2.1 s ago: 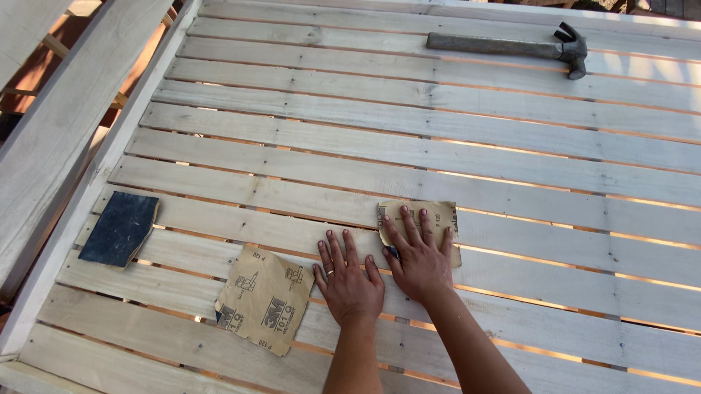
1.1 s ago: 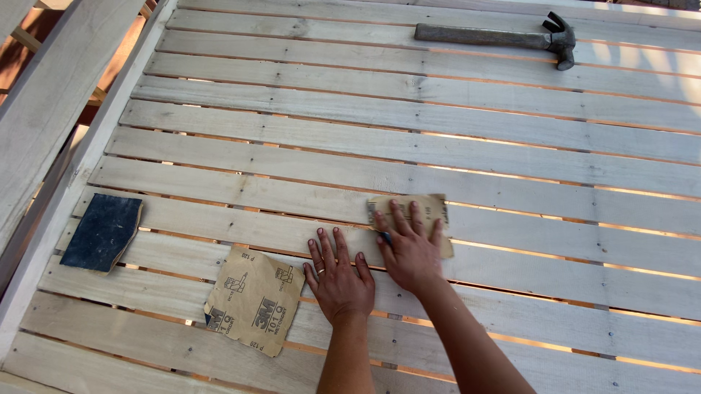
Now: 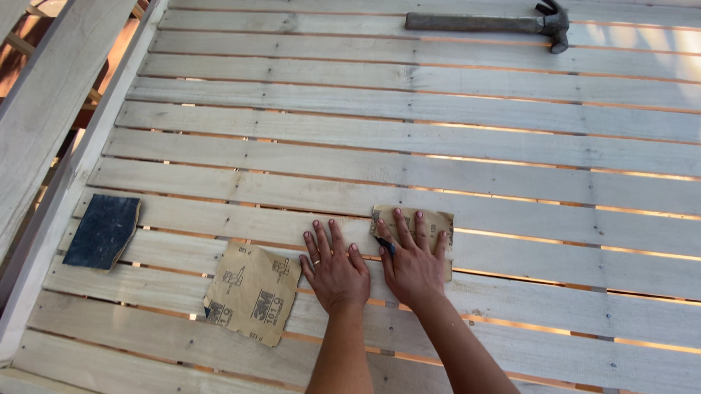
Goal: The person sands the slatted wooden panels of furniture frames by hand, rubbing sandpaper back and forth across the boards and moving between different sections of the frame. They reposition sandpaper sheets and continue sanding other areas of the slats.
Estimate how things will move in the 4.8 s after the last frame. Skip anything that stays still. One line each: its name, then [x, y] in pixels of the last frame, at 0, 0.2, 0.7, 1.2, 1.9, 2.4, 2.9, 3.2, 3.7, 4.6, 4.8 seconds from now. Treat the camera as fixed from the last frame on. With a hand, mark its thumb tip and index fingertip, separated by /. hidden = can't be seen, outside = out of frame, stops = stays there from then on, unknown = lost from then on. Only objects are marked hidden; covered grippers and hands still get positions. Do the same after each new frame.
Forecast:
worn tan sandpaper sheet with torn edge: [414, 239] [438, 270] [441, 278] [449, 297] [501, 383] [479, 285] [484, 300] [493, 307] [491, 334] [490, 328] [493, 336]
left hand: [352, 246]/[331, 219] [354, 245]/[331, 217] [353, 244]/[331, 219] [351, 243]/[328, 216] [366, 246]/[345, 217] [403, 296]/[394, 262] [406, 299]/[397, 265] [405, 301]/[397, 265] [400, 300]/[391, 265] [447, 302]/[424, 268] [502, 297]/[498, 273]
right hand: [384, 253]/[380, 223] [404, 276]/[401, 242] [409, 287]/[402, 251] [411, 311]/[411, 268] [457, 393]/[459, 343] [435, 285]/[449, 249] [446, 299]/[452, 266] [454, 304]/[458, 270] [452, 329]/[452, 293] [467, 315]/[463, 313] [527, 313]/[511, 301]

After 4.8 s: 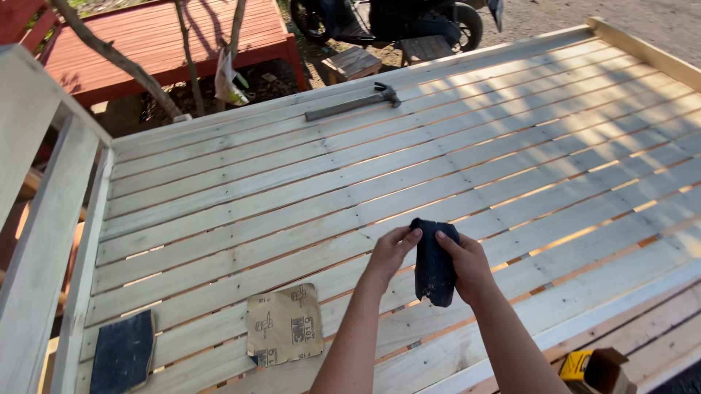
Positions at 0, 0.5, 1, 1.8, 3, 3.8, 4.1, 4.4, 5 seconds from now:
worn tan sandpaper sheet with torn edge: [435, 260] [393, 235] [416, 251] [435, 253] [451, 264] [400, 294] [423, 261] [400, 287] [421, 270]
left hand: [421, 227]/[417, 225] [413, 247]/[421, 232] [437, 271]/[443, 246] [457, 275]/[462, 250] [476, 290]/[480, 264] [418, 322]/[427, 293] [445, 283]/[452, 259] [419, 312]/[426, 285] [442, 295]/[447, 265]
right hand: [442, 234]/[433, 237] [483, 279]/[498, 272] [465, 311]/[488, 293] [467, 309]/[496, 291] [476, 312]/[502, 291] [471, 307]/[498, 288] [471, 312]/[497, 291] [473, 303]/[499, 284] [471, 294]/[497, 275]

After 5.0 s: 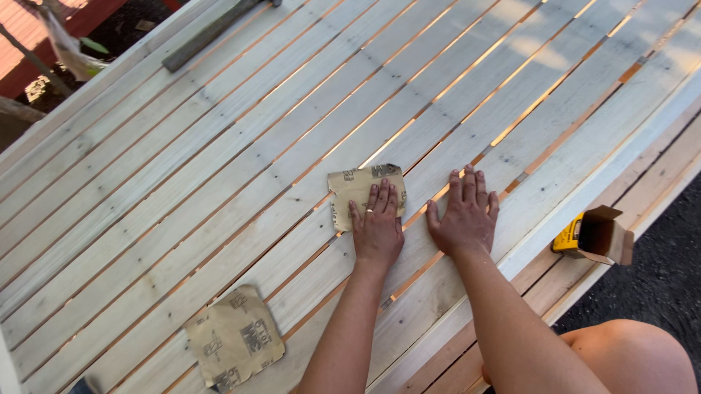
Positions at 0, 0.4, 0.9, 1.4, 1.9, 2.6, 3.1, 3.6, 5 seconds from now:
worn tan sandpaper sheet with torn edge: [366, 196] [331, 237] [263, 289] [254, 285] [255, 274] [264, 279] [162, 357] [201, 340] [152, 330]
left hand: [398, 215]/[394, 178] [365, 243]/[360, 217] [225, 285]/[252, 284] [172, 341]/[182, 332] [252, 302]/[232, 283] outside/[106, 389] outside outside outside/[110, 393]
right hand: [431, 202]/[457, 168] [421, 185]/[448, 150] [371, 177]/[395, 142] [245, 283]/[258, 287] [281, 283]/[265, 261] [278, 311]/[249, 290] [170, 390]/[145, 375] [218, 372]/[188, 361] [149, 365]/[127, 346]

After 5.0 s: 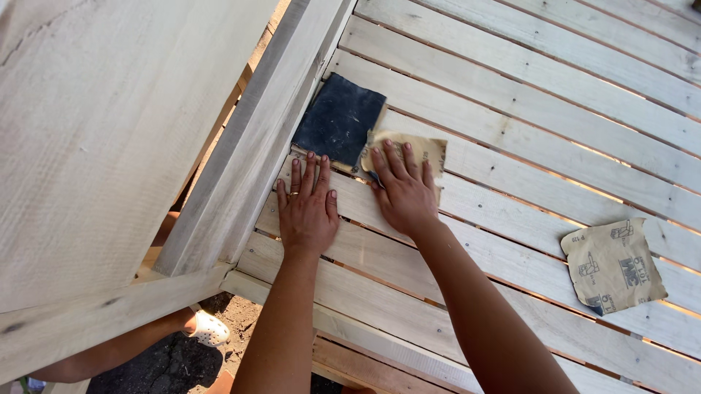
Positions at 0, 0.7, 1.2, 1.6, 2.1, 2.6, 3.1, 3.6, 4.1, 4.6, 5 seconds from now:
worn tan sandpaper sheet with torn edge: [405, 166] [435, 151] [434, 177] [473, 210] [444, 161] [466, 169] [473, 174] [460, 177] [453, 178] [459, 181] [465, 184]
left hand: [331, 191]/[324, 156] [331, 193]/[321, 158] [330, 191]/[321, 154] [369, 193]/[378, 152] [390, 196]/[385, 158] [391, 199]/[386, 161] stops
right hand: [373, 182]/[374, 148] [399, 161]/[405, 125] [393, 186]/[404, 148] [438, 220]/[444, 184] [450, 156]/[450, 164] [460, 157]/[456, 144] [453, 174]/[452, 161] [443, 178]/[434, 161] [436, 178]/[426, 166] [443, 179]/[427, 167] [447, 177]/[431, 167]

